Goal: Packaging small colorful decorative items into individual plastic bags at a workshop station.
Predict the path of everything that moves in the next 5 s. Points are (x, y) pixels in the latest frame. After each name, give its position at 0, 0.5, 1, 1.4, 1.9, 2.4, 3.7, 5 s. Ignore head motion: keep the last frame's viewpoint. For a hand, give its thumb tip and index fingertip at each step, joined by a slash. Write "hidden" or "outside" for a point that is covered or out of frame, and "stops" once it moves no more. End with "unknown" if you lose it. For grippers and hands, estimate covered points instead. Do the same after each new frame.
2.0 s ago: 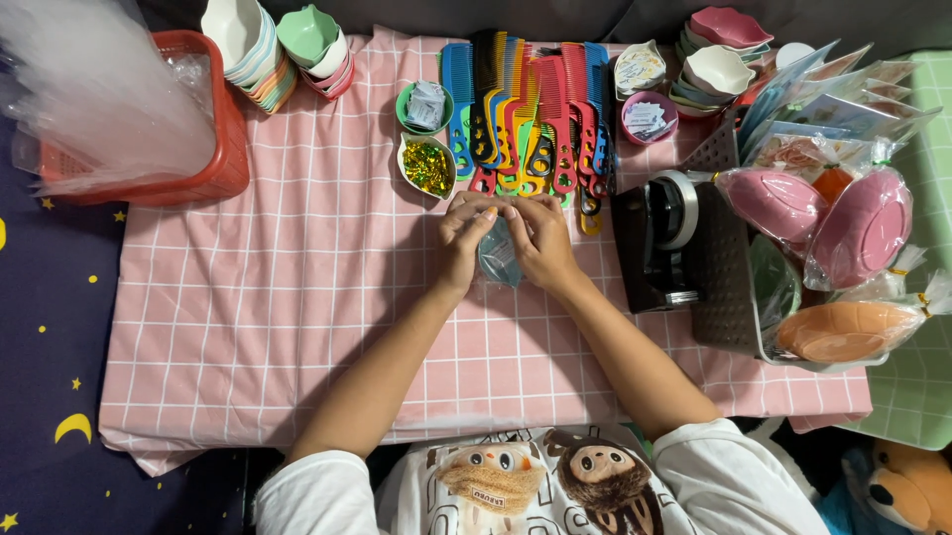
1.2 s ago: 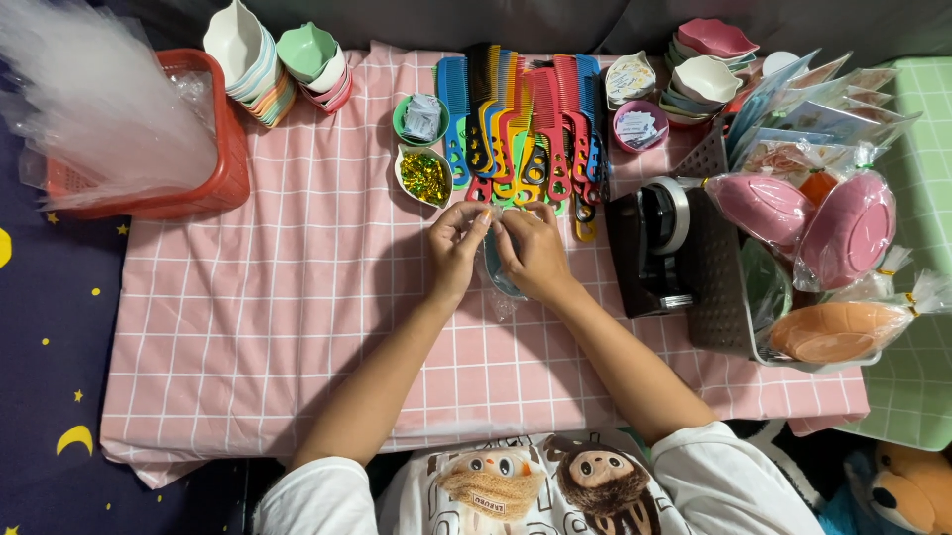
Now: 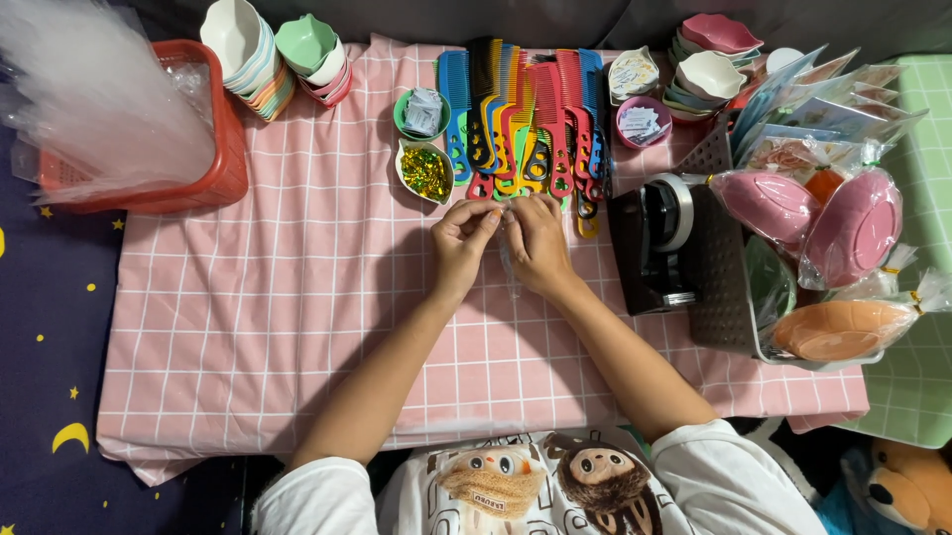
blue leaf dish in clear bag: (506, 256) (511, 252) (516, 266) (507, 316) (495, 341) (494, 339) (504, 311) (502, 244)
left hand: (499, 210)/(503, 204) (493, 209)/(494, 200) (520, 232)/(522, 215) (528, 293)/(533, 287) (519, 318)/(534, 319) (514, 319)/(527, 321) (517, 270)/(525, 277) (493, 202)/(492, 203)
right hand: (507, 214)/(500, 215) (491, 230)/(497, 225) (509, 216)/(490, 211) (519, 224)/(496, 221) (458, 165)/(452, 165) (452, 156)/(446, 164) (520, 197)/(525, 189) (510, 193)/(512, 174)

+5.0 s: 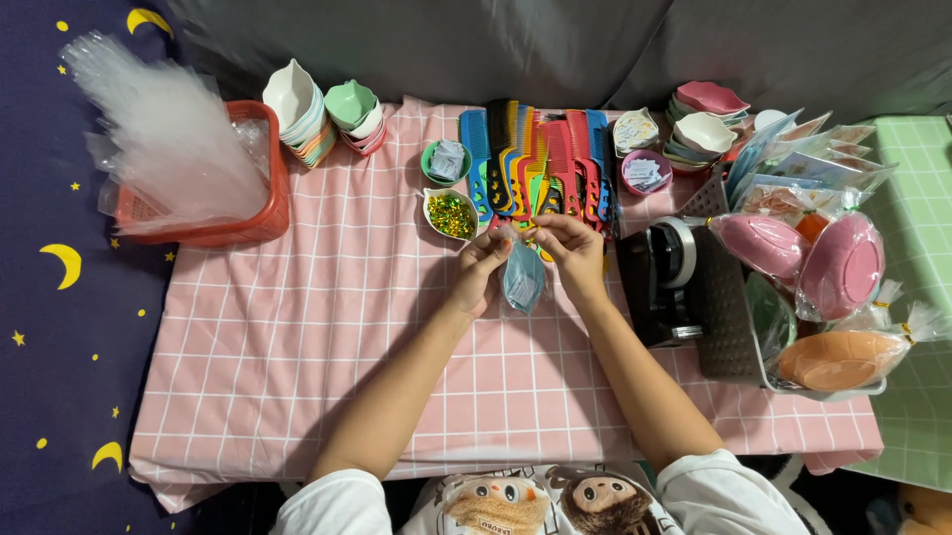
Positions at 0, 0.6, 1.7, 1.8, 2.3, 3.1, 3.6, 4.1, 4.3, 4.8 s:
right hand: (530, 230)/(531, 214) (514, 242)/(521, 228) (508, 240)/(510, 230) (509, 238)/(510, 231) (501, 241)/(508, 233) (505, 240)/(514, 232) (503, 241)/(511, 235) (506, 243)/(513, 233) (504, 245)/(508, 234) (511, 237)/(511, 231)

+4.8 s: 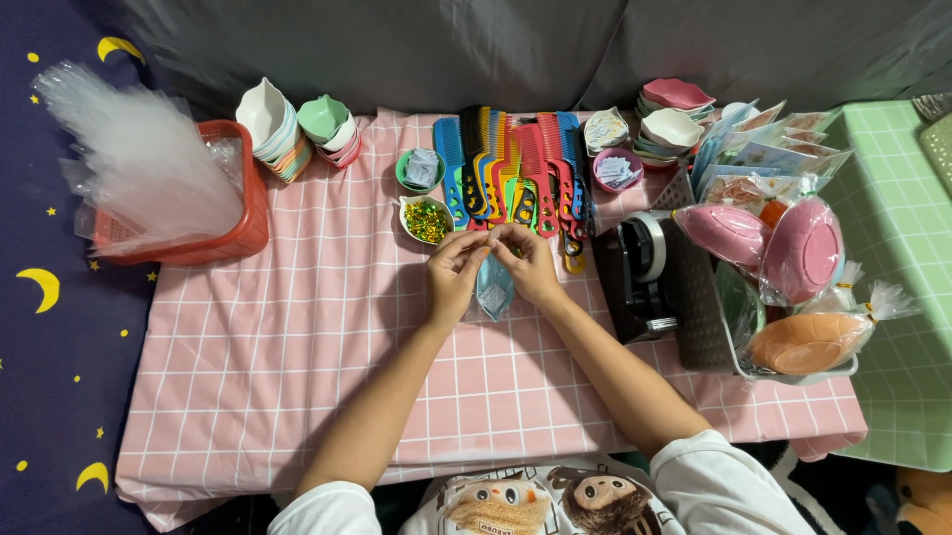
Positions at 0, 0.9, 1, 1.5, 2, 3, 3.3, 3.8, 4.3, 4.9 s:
blue leaf dish in clear bag: (494, 285) (489, 290) (490, 290) (494, 293) (493, 298) (502, 296) (510, 301) (507, 306) (506, 297) (868, 363)
gold twist tie: (491, 238) (480, 245) (481, 245) (481, 244) (478, 249) (497, 244) (504, 250) (500, 255) (495, 255) (934, 306)
left hand: (487, 246)/(488, 233) (472, 238)/(476, 242) (471, 240)/(477, 244) (474, 242)/(479, 247) (477, 253)/(476, 244) (498, 253)/(498, 243) (511, 260)/(510, 247) (508, 257)/(506, 263) (483, 245)/(491, 261) (520, 282)/(522, 278)
right hand: (482, 239)/(482, 233) (478, 248)/(481, 241) (480, 247)/(483, 240) (478, 250)/(482, 242) (477, 248)/(479, 243) (490, 238)/(496, 234) (495, 237)/(503, 239) (492, 242)/(502, 246) (518, 301)/(512, 254) (885, 372)/(932, 337)

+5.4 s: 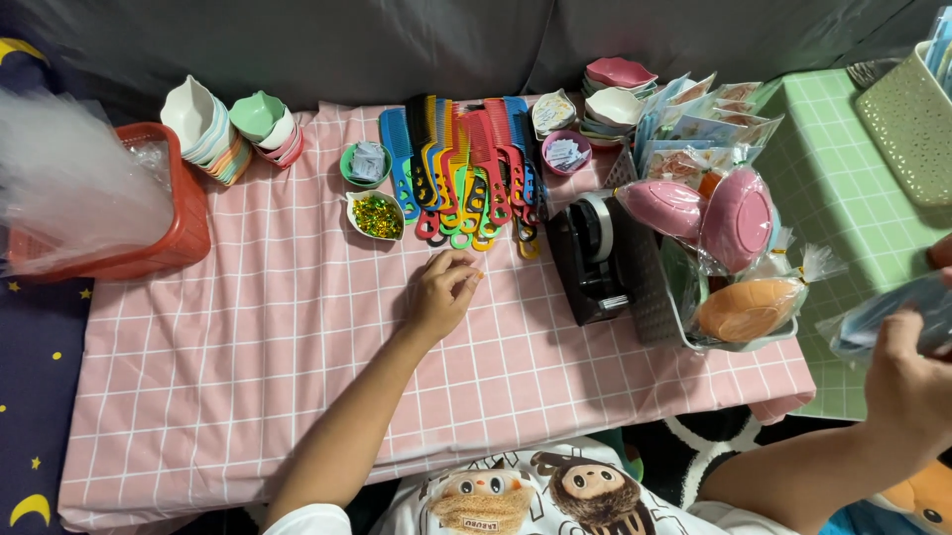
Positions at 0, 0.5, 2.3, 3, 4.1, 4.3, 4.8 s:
blue leaf dish in clear bag: (890, 320) (800, 315) (817, 312) stops
clear plastic bag: hidden hidden hidden hidden (438, 314) (460, 339) (461, 330)
left hand: (474, 277)/(478, 271) (483, 286)/(486, 281) (405, 329)/(383, 285) (100, 268)/(86, 255) (439, 292)/(441, 257) (473, 296)/(465, 264) (446, 275)/(443, 264)
right hand: (914, 315)/(932, 295) (842, 311)/(829, 274) (765, 391)/(801, 340) (478, 309)/(476, 300) (487, 306)/(478, 265) (475, 284)/(471, 263) (481, 271)/(471, 259)

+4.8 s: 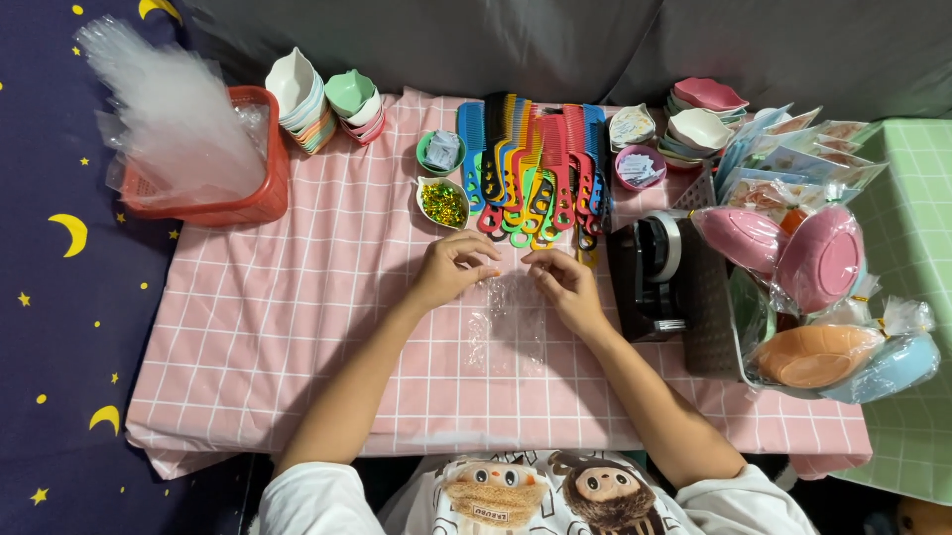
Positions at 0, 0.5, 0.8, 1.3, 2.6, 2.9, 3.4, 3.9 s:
clear plastic bag: (504, 324) (505, 334) (512, 337) (501, 323) (511, 322) (515, 316) (526, 323) (528, 325)
green leaf dish: (350, 92) (350, 92) (350, 92) (350, 92) (353, 67) (480, 125) (569, 244) (575, 249)
left hand: (498, 269)/(497, 258) (503, 290)/(496, 286) (503, 281)/(498, 275) (495, 267)/(496, 259) (340, 91)/(352, 84) (469, 176)/(474, 174) (530, 285)/(543, 275) (525, 281)/(532, 266)
right hand: (534, 270)/(525, 257) (515, 282)/(519, 286) (520, 280)/(523, 293) (530, 280)/(534, 294) (525, 277)/(526, 285) (532, 265)/(525, 251) (565, 245)/(552, 261) (569, 240)/(556, 266)

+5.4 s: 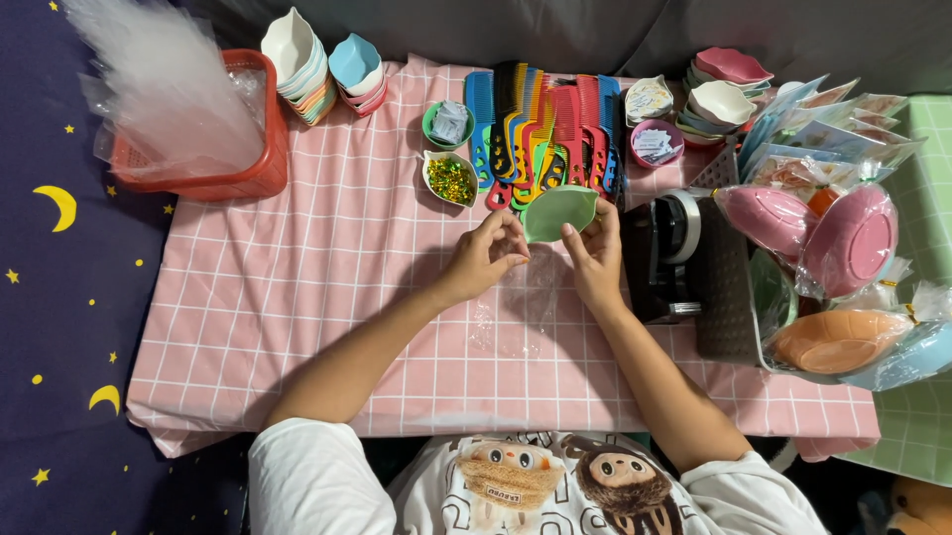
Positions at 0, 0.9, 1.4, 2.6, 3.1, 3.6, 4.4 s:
green leaf dish: (559, 214) (545, 225) (535, 235) (531, 240) (532, 240) (531, 239) (528, 247)
small white paper label: hidden hidden hidden hidden hidden (446, 104) (529, 236)
left hand: (527, 259)/(523, 235) (519, 243)/(505, 220) (526, 245)/(514, 205) (416, 148)/(420, 140) (443, 121)/(443, 117) (441, 108)/(455, 83) (520, 229)/(519, 228)
right hand: (571, 226)/(588, 200) (575, 228)/(570, 200) (560, 233)/(562, 200) (551, 243)/(551, 202) (552, 241)/(546, 209) (550, 241)/(546, 209) (544, 246)/(544, 209)

